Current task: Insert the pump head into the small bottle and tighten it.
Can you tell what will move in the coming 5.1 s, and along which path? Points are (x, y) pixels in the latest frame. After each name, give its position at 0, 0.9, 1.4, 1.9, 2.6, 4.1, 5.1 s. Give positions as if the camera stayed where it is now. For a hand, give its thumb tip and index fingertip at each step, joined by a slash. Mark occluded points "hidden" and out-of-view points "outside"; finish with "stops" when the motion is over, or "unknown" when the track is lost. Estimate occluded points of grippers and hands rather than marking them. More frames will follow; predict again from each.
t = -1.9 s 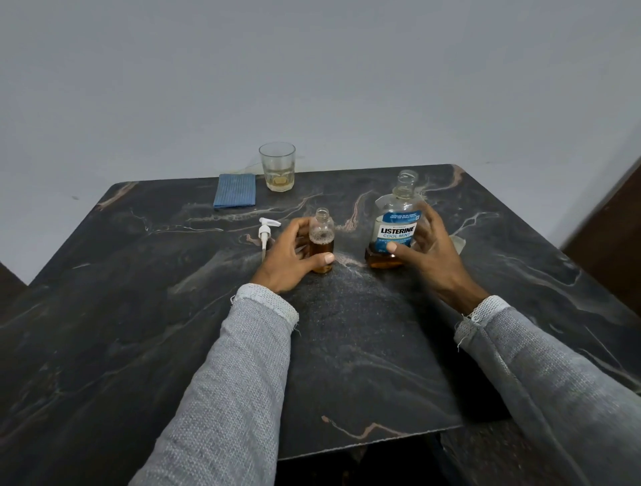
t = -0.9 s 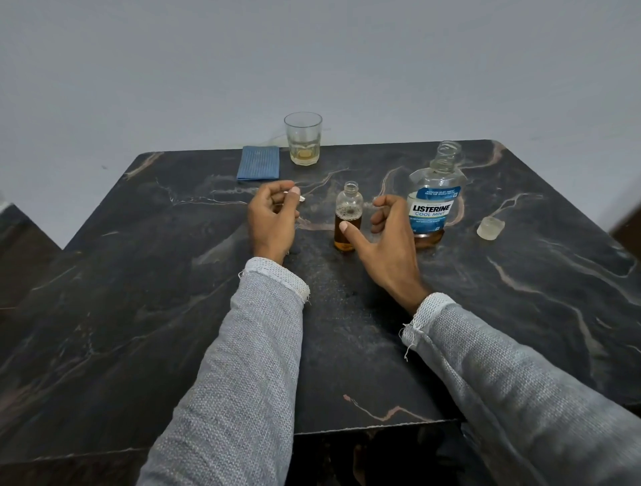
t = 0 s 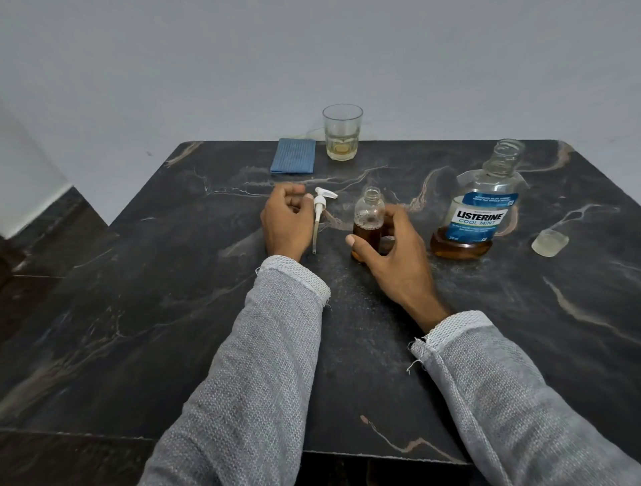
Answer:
white pump head: (320, 200) (316, 146) (375, 46) (388, 154) (384, 182) (374, 183) (374, 183)
left hand: (306, 194)/(304, 189) (315, 156)/(311, 157) (360, 84)/(357, 74) (374, 172)/(372, 153) (373, 194)/(369, 175) (371, 195)/(374, 188) (371, 193)/(378, 179)

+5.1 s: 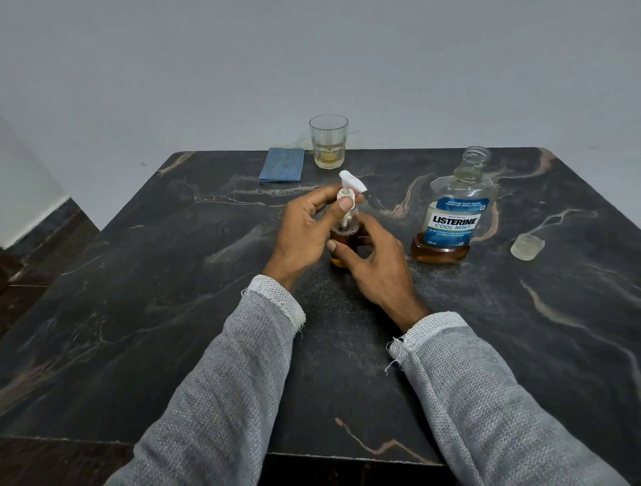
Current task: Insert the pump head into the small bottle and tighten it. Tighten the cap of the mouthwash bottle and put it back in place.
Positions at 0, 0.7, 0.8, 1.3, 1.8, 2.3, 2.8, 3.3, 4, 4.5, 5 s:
Listerine mouthwash bottle: (455, 215) (455, 215) (455, 215) (455, 215) (455, 215) (453, 217) (462, 229) stops
translucent mouthwash cap: (528, 246) (528, 246) (528, 246) (528, 246) (528, 246) (524, 247) (551, 192) (512, 147) (492, 162) stops
left hand: (348, 199)/(355, 186) (344, 204)/(350, 188) (343, 209)/(343, 188) (376, 227)/(382, 220) (454, 237)/(417, 192) (449, 244)/(436, 215) (459, 252)/(450, 218) (455, 250)/(450, 223) stops
right hand: (331, 242)/(341, 216) (330, 244)/(342, 215) (326, 250)/(345, 215) (402, 250)/(411, 247) (509, 239)/(531, 221) (514, 250)/(529, 217) (530, 198)/(557, 169) (503, 157)/(494, 124) (472, 171)/(468, 132) (465, 178)/(468, 147) (469, 176)/(477, 163)

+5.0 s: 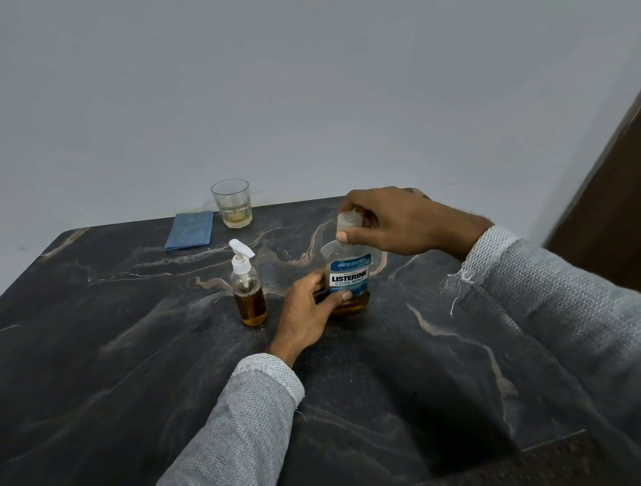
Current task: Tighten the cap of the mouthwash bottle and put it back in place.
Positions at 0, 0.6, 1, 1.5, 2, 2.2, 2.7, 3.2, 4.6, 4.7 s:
Listerine mouthwash bottle: (348, 273) (347, 274) (348, 274) (346, 275) (347, 275) (346, 275) (345, 274) (347, 274) (457, 259) (457, 258)
translucent mouthwash cap: (350, 221) (349, 221) (349, 223) (348, 223) (348, 225) (347, 225) (347, 228) (348, 228) (474, 213) (475, 214)
left hand: (347, 291)/(343, 268) (348, 291)/(343, 269) (348, 291)/(343, 269) (348, 292)/(343, 271) (349, 293)/(341, 268) (349, 292)/(341, 267) (349, 295)/(340, 266) (342, 306)/(339, 265) (329, 311)/(330, 282) (319, 315)/(321, 289)
right hand: (335, 232)/(343, 219) (332, 227)/(346, 216) (333, 233)/(342, 220) (336, 232)/(342, 223) (335, 234)/(341, 227) (333, 232)/(344, 227) (338, 249)/(351, 212) (342, 297)/(350, 261) (453, 270)/(493, 261) (448, 274)/(484, 267)

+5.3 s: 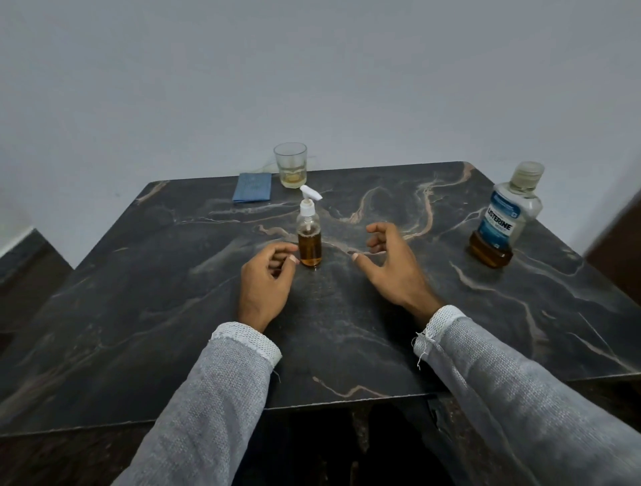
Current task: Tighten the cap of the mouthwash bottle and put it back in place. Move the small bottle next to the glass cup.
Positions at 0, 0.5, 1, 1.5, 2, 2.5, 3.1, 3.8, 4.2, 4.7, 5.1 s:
white pump head: (307, 202) (308, 202) (305, 206) (311, 211) (332, 174) (341, 146) (326, 145) (338, 156) (314, 186) (297, 189) (304, 185)
small clear bottle: (309, 240) (309, 240) (308, 241) (314, 246) (332, 220) (343, 186) (329, 180) (338, 203) (329, 230) (319, 233) (322, 233)
clear glass cup: (291, 165) (291, 165) (291, 165) (291, 165) (291, 165) (291, 165) (293, 163) (289, 190) (290, 209) stops
left hand: (293, 259)/(296, 245) (289, 250)/(293, 237) (301, 256)/(289, 231) (310, 260)/(310, 235) (302, 243)/(297, 216) (289, 167)/(265, 153) (307, 168)/(276, 152) (307, 203)/(274, 171) (309, 223)/(274, 191) stops
right hand: (353, 255)/(365, 229) (310, 245)/(314, 211) (299, 245)/(307, 212) (299, 251)/(323, 195) (314, 216)/(341, 151) (325, 182)/(343, 128) (314, 174)/(330, 127) (324, 187)/(343, 138) (305, 218)/(312, 168) (296, 220)/(295, 173) (297, 213)/(300, 173)

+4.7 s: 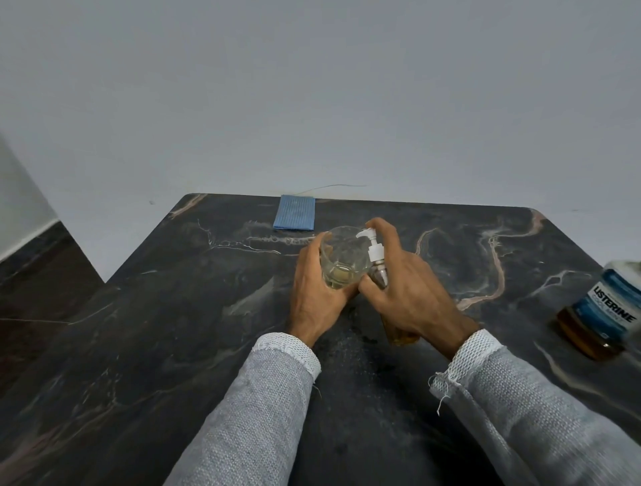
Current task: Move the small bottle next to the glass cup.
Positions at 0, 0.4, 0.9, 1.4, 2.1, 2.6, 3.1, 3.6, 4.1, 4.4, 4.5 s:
white pump head: (374, 245) (381, 240) (372, 234) (390, 229) (439, 251) (439, 256) (455, 262) (435, 238) (412, 202) (407, 183) (406, 179)
small clear bottle: (391, 299) (393, 298) (387, 295) (394, 288) (425, 298) (433, 299) (439, 301) (422, 276) (403, 237) (398, 217) (396, 213)
clear glass cup: (344, 258) (345, 257) (342, 256) (344, 259) (342, 263) (341, 265) (340, 264) (341, 258) (348, 228) (350, 209) (350, 205)
left hand: (368, 278)/(327, 233) (370, 278)/(332, 231) (368, 273)/(334, 230) (369, 279)/(326, 233) (366, 281)/(325, 239) (364, 281)/(323, 239) (362, 294)/(323, 245) (353, 288)/(328, 255) (354, 253)/(338, 229) (355, 233)/(338, 211) (355, 228)/(340, 206)
right hand: (360, 275)/(367, 220) (360, 265)/(372, 221) (356, 261)/(362, 216) (364, 259)/(388, 203) (406, 272)/(437, 228) (427, 279)/(434, 252) (421, 302)/(446, 264) (411, 288)/(428, 258) (393, 249)/(406, 226) (389, 233)/(400, 211) (388, 227)/(399, 207)

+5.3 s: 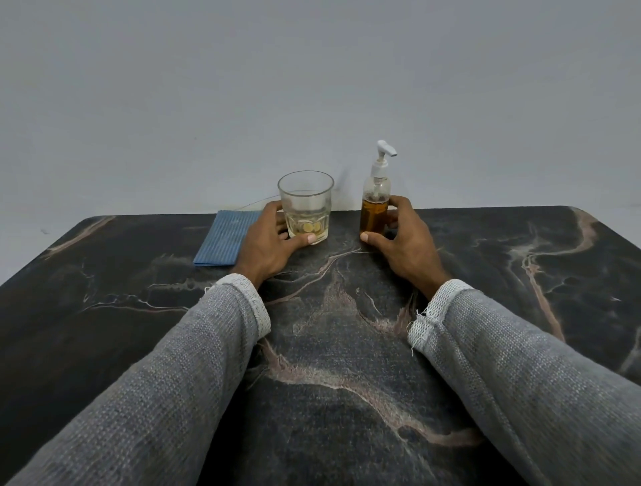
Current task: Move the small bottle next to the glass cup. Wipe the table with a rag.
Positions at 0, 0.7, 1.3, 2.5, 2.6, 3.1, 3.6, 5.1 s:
left hand: (315, 240)/(290, 206) (316, 231)/(296, 204) (316, 230)/(295, 206) (275, 253)/(265, 226) (259, 266)/(248, 238) (288, 323)/(273, 285) (372, 453)/(345, 379) (464, 466)/(427, 381)
right hand: (362, 234)/(383, 199) (357, 230)/(377, 211) (357, 230)/(374, 220) (365, 238)/(392, 217) (364, 241)/(389, 223) (369, 299)/(393, 268) (497, 430)/(509, 398) outside

